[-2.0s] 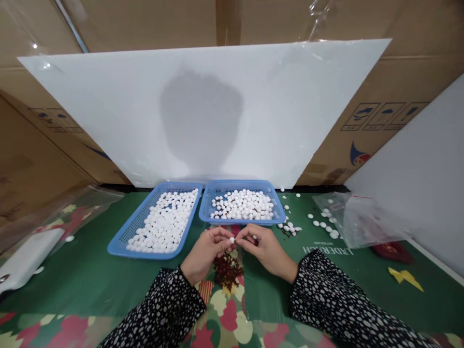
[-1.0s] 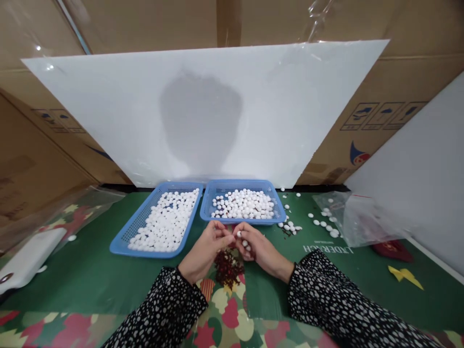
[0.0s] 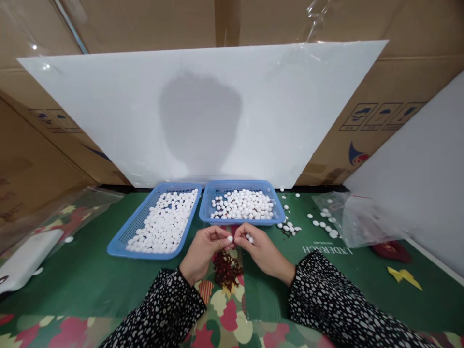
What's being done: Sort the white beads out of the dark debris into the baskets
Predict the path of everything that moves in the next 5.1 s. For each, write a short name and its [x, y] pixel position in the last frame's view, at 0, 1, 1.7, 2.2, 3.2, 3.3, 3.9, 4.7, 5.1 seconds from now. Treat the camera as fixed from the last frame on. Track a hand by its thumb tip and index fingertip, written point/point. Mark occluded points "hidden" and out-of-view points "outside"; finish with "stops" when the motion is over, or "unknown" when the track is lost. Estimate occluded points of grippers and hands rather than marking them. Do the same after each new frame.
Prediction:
white bead: [230, 239] [232, 242] [231, 241] [230, 242] [231, 237] [232, 237] [232, 239] [233, 222] hidden
left hand: [234, 239]/[229, 238] [235, 242]/[232, 244] [233, 239]/[223, 236] [235, 241]/[225, 239] [234, 238]/[232, 236] [234, 237]/[233, 236] [235, 239]/[233, 241] [225, 230]/[224, 232] [220, 243]/[228, 248]
right hand: [235, 237]/[237, 242] [234, 241]/[238, 245] [235, 240]/[228, 239] [233, 241]/[231, 247] [236, 238]/[239, 245] [236, 238]/[239, 245] [234, 238]/[238, 246] [234, 222]/[230, 223] [229, 200]/[224, 199]

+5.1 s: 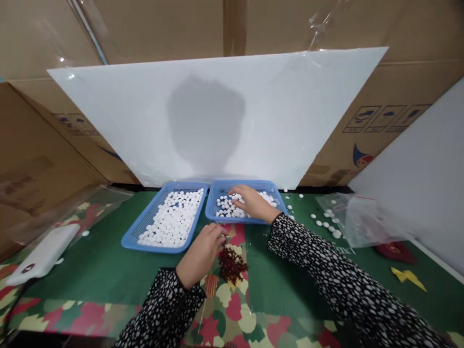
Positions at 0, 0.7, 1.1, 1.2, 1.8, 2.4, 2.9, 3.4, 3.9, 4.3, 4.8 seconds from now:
handful of white beads: hidden hidden [170, 210] [168, 216] [229, 231] [224, 230] [227, 239] stops
white bead: hidden hidden hidden hidden hidden [229, 219] [234, 227] [234, 227] [233, 227] hidden hidden
left hand: [225, 239]/[233, 244] [188, 226]/[191, 219] [184, 209]/[181, 212] [182, 204]/[180, 210] [231, 216]/[237, 224] [228, 218]/[230, 225] [235, 224]/[237, 235] [235, 223]/[237, 235] [235, 223]/[235, 236] [234, 226]/[233, 228] [237, 229]/[236, 230]
right hand: [233, 199]/[229, 198] [222, 271]/[219, 261] [229, 245]/[229, 252] [232, 236]/[233, 245] [246, 227]/[241, 232] [241, 219]/[245, 223] [240, 219]/[242, 224] [238, 224]/[237, 224] [234, 229]/[234, 229] [242, 200]/[242, 200] [248, 236]/[247, 239]

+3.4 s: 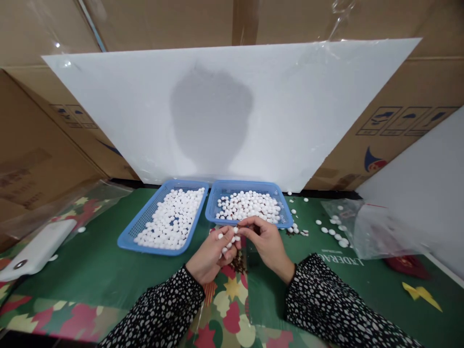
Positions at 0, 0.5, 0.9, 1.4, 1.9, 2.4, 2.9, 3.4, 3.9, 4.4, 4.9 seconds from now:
left hand: [237, 227]/[238, 240] [237, 227]/[236, 240] [235, 230]/[234, 231] [238, 233]/[237, 233] [236, 227]/[235, 237] [239, 230]/[238, 234] [239, 232]/[236, 234] [240, 234]/[239, 236] [242, 236]/[242, 235] stops
right hand: [239, 228]/[239, 227] [236, 233]/[235, 233] [245, 201]/[245, 201] [250, 241]/[248, 244] [249, 235]/[245, 239] [248, 232]/[246, 234] [248, 234]/[248, 235] [244, 237]/[245, 242] [246, 239]/[246, 244] [244, 240]/[246, 245] [245, 237]/[242, 234]

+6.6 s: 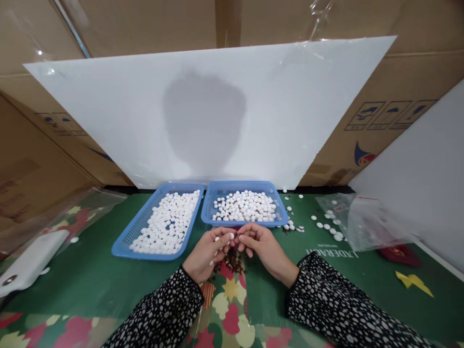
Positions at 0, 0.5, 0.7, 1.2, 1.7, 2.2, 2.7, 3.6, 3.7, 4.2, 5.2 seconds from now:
right hand: [239, 235]/[240, 236] [239, 236]/[241, 243] [237, 236]/[240, 245] [237, 236]/[240, 246] [239, 232]/[241, 243] [237, 234]/[233, 229] [241, 216]/[244, 223] [242, 231]/[241, 232] [242, 234]/[241, 237] [243, 241]/[242, 240] [242, 236]/[242, 238]

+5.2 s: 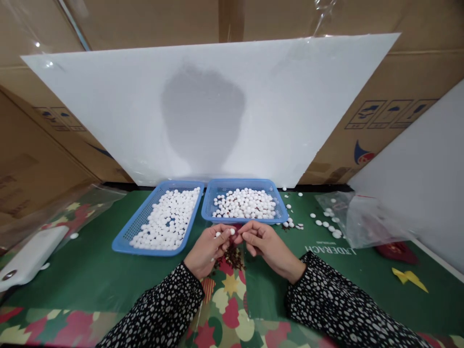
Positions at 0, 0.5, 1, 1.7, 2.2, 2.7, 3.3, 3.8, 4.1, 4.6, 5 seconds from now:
right hand: [242, 232]/[242, 235] [238, 235]/[240, 240] [238, 237]/[241, 240] [251, 221]/[249, 220] [241, 234]/[242, 237] [243, 230]/[243, 230] [243, 229]/[246, 234] [240, 234]/[243, 236] [238, 235]/[241, 239] [239, 234]/[240, 236] [236, 234]/[234, 237]

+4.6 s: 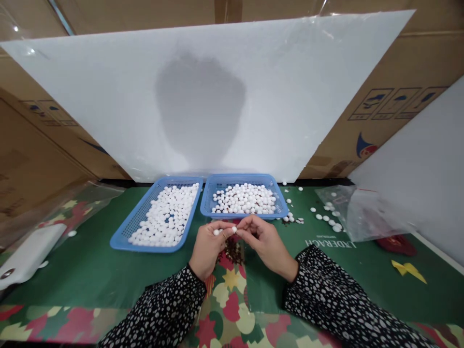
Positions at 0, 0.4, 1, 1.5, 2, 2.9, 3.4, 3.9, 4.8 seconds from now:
handful of white beads: [217, 232] [216, 232] [214, 235] [216, 245] hidden hidden hidden hidden hidden
left hand: [237, 227]/[235, 231] [234, 225]/[232, 231] [224, 217]/[222, 233] [229, 221]/[228, 238] [233, 225]/[232, 231] [234, 225]/[232, 229] [234, 225]/[232, 227] [237, 229]/[233, 232] [238, 231]/[229, 239]
right hand: [238, 230]/[240, 231] [235, 230]/[233, 233] [254, 214]/[247, 204] [240, 229]/[242, 238] [243, 224]/[236, 231] [241, 230]/[244, 236] [241, 229]/[242, 230] [241, 230]/[242, 237] [237, 231]/[241, 237]

